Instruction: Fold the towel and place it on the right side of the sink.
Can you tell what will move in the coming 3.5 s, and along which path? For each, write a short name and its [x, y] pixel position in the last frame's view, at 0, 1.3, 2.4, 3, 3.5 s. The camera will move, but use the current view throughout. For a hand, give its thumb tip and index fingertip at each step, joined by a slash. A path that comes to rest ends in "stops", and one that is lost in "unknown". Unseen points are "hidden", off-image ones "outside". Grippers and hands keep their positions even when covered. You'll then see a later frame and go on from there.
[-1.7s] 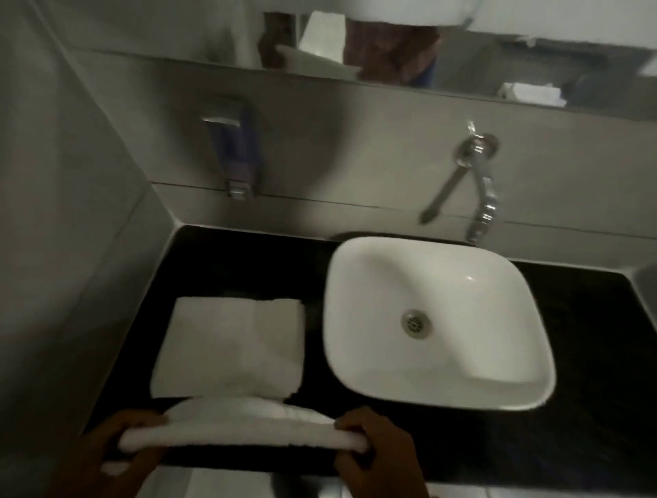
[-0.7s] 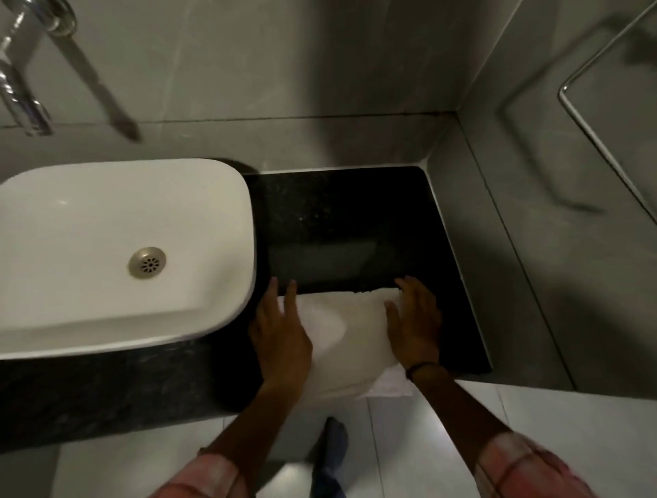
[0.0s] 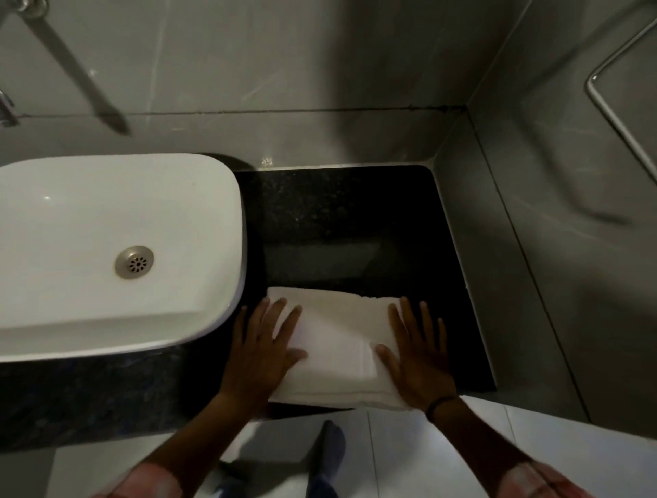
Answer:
white hand towel: [337, 347] [337, 331] [355, 294] [361, 266] [432, 197]
left hand: [302, 353]/[292, 311] [311, 392]/[302, 366] [330, 294]/[317, 275] [373, 284]/[350, 237] [435, 216]/[428, 167]
right hand: [379, 346]/[397, 308] [377, 388]/[381, 367] [382, 313]/[384, 302] [387, 295]/[375, 319] [442, 226]/[414, 238]

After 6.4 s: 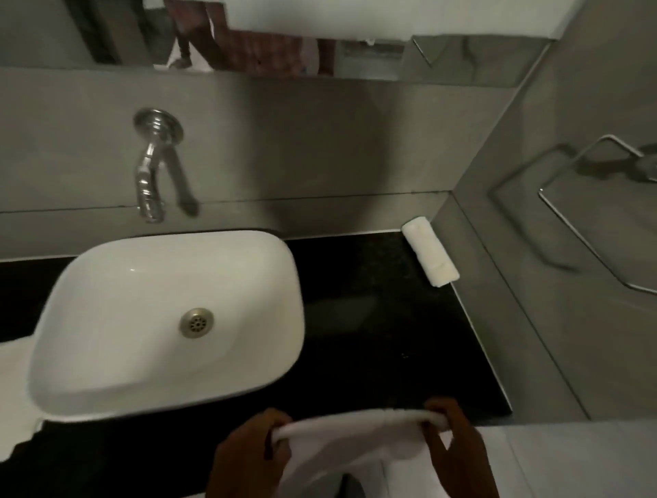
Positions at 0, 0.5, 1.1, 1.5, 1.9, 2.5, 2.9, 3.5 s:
white hand towel: [357, 442] [402, 376] [404, 368] [404, 367] [405, 379] [406, 365] [411, 348] [415, 338]
left hand: [293, 443]/[293, 423] [340, 347]/[337, 324] [362, 386]/[349, 347] [405, 409]/[383, 399] [371, 453]/[374, 436] [376, 428]/[363, 399] [373, 348]/[370, 343] [376, 359]/[368, 346]
right hand: [417, 426]/[420, 410] [422, 344]/[427, 322] [418, 379]/[426, 342] [422, 484]/[414, 417] [431, 437]/[424, 417] [420, 431]/[424, 401] [421, 357]/[432, 354] [428, 378]/[422, 357]

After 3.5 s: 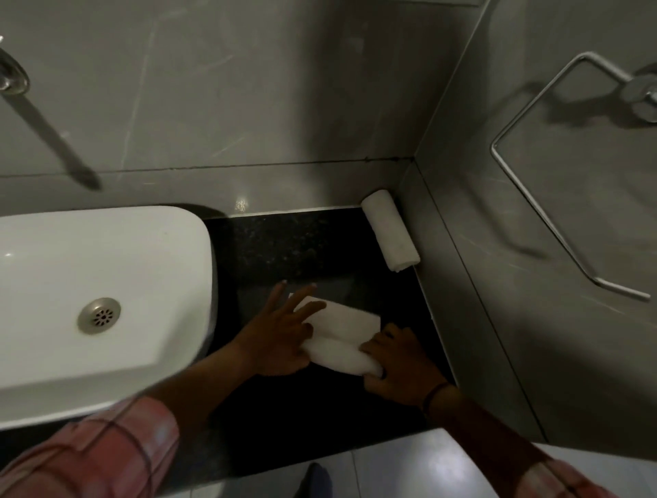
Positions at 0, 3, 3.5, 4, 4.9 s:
white hand towel: [337, 337] hidden [369, 235] stops
white hand towel: hidden outside outside [308, 455] [320, 373]
left hand: [304, 357]/[301, 340] outside unknown
right hand: [366, 380]/[364, 353] outside outside [374, 416]/[375, 396] [358, 376]/[369, 331]

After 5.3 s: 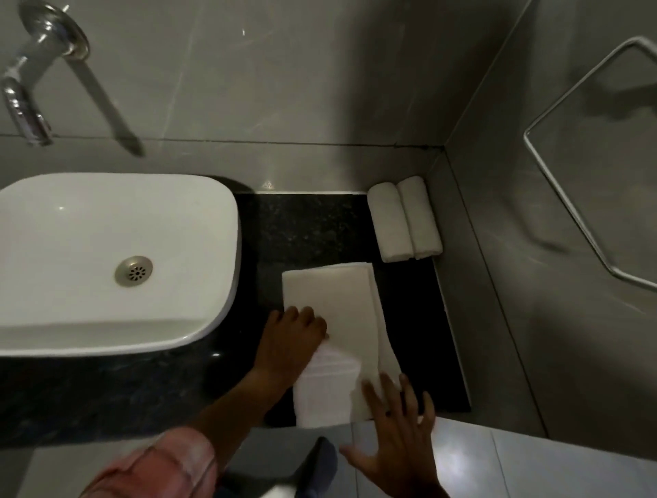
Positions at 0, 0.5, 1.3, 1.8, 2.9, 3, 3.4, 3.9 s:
white hand towel: [339, 344] [340, 363] [339, 344] [340, 325] [367, 290] [361, 277] [366, 215] [362, 205]
left hand: [323, 339]/[316, 335] [289, 433]/[303, 409] [283, 396]/[296, 371] [308, 327]/[306, 316] [378, 296]/[352, 254] [373, 291]/[346, 241] [376, 226]/[363, 182] [373, 200]/[346, 199]
right hand: [341, 454]/[365, 388] [383, 424]/[374, 412] [372, 419]/[368, 384] [371, 345]/[376, 340] [373, 307]/[363, 345] [366, 296]/[353, 325] [367, 235]/[351, 255] [424, 241]/[429, 265]

